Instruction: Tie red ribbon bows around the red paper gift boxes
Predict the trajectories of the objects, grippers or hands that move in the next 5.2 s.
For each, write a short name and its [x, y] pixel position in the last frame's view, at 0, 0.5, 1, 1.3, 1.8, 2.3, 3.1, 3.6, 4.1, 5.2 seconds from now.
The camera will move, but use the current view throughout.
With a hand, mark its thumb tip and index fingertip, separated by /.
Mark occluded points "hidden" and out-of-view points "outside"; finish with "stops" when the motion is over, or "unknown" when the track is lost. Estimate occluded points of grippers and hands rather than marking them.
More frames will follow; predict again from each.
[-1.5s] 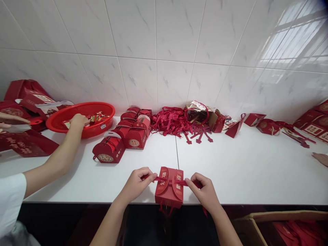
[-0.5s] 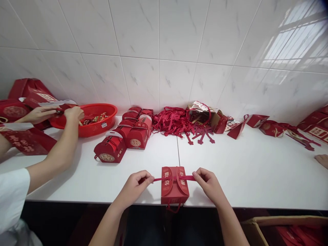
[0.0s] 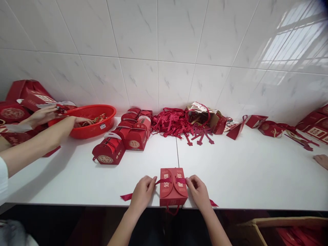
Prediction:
red satin ribbon: [173, 180] [172, 178] [174, 175] [174, 174] [176, 179] [180, 157] [177, 173] [174, 178] stops
left hand: [156, 179]/[152, 189] [159, 195]/[159, 185] [141, 179]/[141, 175] [132, 172]/[133, 167] [157, 150]/[161, 145] [178, 160]/[178, 170] [175, 176]/[179, 176] [121, 182]/[125, 185] [160, 180]/[158, 168] [168, 183]/[162, 167]
right hand: [188, 177]/[191, 184] [188, 192]/[185, 190] [210, 181]/[207, 181] [218, 170]/[219, 170] [206, 153]/[205, 152] [184, 158]/[180, 160] [187, 171]/[177, 168] [217, 181]/[219, 189] [188, 182]/[184, 166] [191, 180]/[192, 182]

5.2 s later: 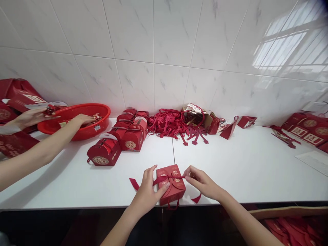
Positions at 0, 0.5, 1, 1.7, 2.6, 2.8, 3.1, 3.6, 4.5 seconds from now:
red gift box with gold characters: [171, 184] [175, 191] [181, 193] [185, 194] [183, 187] [180, 185] [182, 180] [251, 137] [251, 137]
red satin ribbon: [170, 178] [176, 183] [183, 176] [184, 179] [181, 178] [178, 177] [175, 171] [253, 132] [253, 132]
red arched gift box with gold emblem: [104, 151] [104, 151] [104, 151] [104, 151] [104, 151] [104, 151] [104, 151] [104, 151] [158, 168]
left hand: [164, 181]/[159, 166] [164, 197]/[163, 204] [172, 180]/[183, 181] [176, 180]/[182, 183] [167, 174]/[163, 181] [163, 174]/[163, 178] [144, 166]/[140, 151] [113, 155]/[84, 149] [157, 182]/[143, 162]
right hand: [187, 177]/[187, 180] [186, 176]/[183, 181] [176, 182]/[176, 185] [183, 186]/[182, 186] [193, 178]/[193, 178] [188, 184]/[179, 174] [183, 190]/[176, 170] [195, 158]/[193, 149] [181, 159]/[178, 159]

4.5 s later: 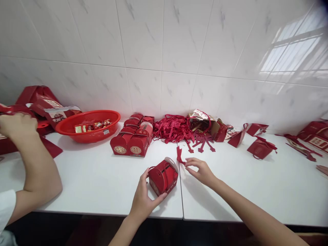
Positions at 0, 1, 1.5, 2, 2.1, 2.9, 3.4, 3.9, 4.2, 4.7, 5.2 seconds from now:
red arched gift box with gold emblem: [163, 177] [166, 179] [166, 179] [166, 179] [166, 179] [171, 182] [171, 191] [171, 191] [172, 192] [174, 191] [175, 191]
red satin ribbon: [180, 156] [194, 224] [214, 208] [194, 197] [192, 192] [205, 239] [203, 203] [198, 204] [197, 204] stops
left hand: [162, 192]/[148, 170] [178, 210]/[168, 219] [165, 208]/[155, 217] [149, 211]/[138, 220] [140, 202]/[130, 212] [164, 186]/[162, 166] [164, 190]/[168, 186] [159, 195]/[165, 195] [149, 195]/[156, 198] [172, 185]/[180, 184] [175, 184]/[180, 188]
right hand: [187, 168]/[184, 168] [201, 232]/[210, 245] [268, 194]/[270, 210] [252, 168]/[253, 162] [253, 170]/[254, 163] [230, 191]/[220, 186] [205, 200]/[197, 192] [199, 200]/[191, 191] [198, 201]/[190, 191] [196, 199]/[189, 189] [194, 199]/[186, 189]

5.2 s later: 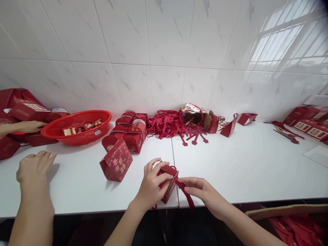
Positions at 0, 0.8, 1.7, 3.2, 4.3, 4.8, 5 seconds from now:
red arched gift box with gold emblem: [166, 182] [164, 183] [167, 190] stops
red satin ribbon: [186, 192] [203, 191] [172, 185] [173, 187] [172, 181] stops
left hand: [167, 176]/[172, 179] [162, 166]/[158, 157] [158, 175]/[158, 168] [158, 172]/[158, 179] [163, 176]/[158, 179] [159, 178]/[156, 184] [155, 176]/[151, 184]
right hand: [184, 188]/[178, 180] [238, 191]/[238, 188] [162, 172]/[165, 179] [161, 176]/[163, 179] [180, 181]/[189, 187] [192, 180]/[191, 180] [199, 181]/[193, 181]

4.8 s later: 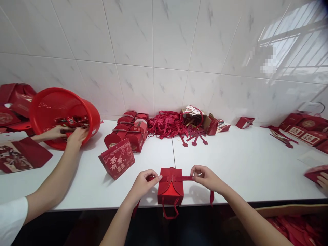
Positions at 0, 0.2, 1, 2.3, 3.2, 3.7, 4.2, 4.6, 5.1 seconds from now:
red satin ribbon: [177, 178] [174, 178] [171, 176] [174, 178] [180, 146] [180, 157] [182, 156] [173, 162] [173, 161]
left hand: [162, 175]/[159, 181] [158, 173]/[154, 181] [154, 188]/[154, 180] [152, 143]/[155, 137] [177, 156]/[167, 132] [176, 158]/[165, 134] [177, 161]/[169, 139] [170, 153]/[171, 145] [170, 152]/[173, 148]
right hand: [193, 178]/[192, 178] [200, 179]/[194, 179] [186, 193]/[182, 181] [199, 151]/[198, 155] [185, 150]/[182, 150] [179, 179]/[177, 148] [184, 160]/[178, 152] [188, 163]/[176, 166] [186, 161]/[176, 163]

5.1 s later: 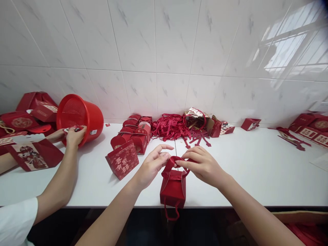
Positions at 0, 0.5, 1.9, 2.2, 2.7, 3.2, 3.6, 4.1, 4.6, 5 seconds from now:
red arched gift box with gold emblem: [173, 189] [173, 189] [179, 185] [181, 185] [181, 184] [181, 187] [183, 187] [187, 190] [186, 190] [186, 188]
red satin ribbon: [174, 161] [177, 167] [180, 181] [181, 180] [182, 181] [180, 185] [183, 181] [188, 183] stops
left hand: [170, 153]/[174, 149] [151, 158]/[151, 149] [176, 183]/[170, 180] [178, 181]/[172, 178] [171, 177]/[167, 178] [173, 189]/[172, 198] [179, 184]/[182, 184] [180, 187]/[189, 182] [183, 185]/[192, 187] [183, 181]/[189, 187]
right hand: [186, 161]/[176, 163] [208, 164]/[207, 170] [188, 187]/[185, 181] [188, 180]/[187, 169] [197, 184]/[198, 177] [196, 182]/[198, 192] [193, 181]/[191, 188] [188, 186]/[191, 191] [192, 189]/[195, 189] [189, 188]/[189, 188]

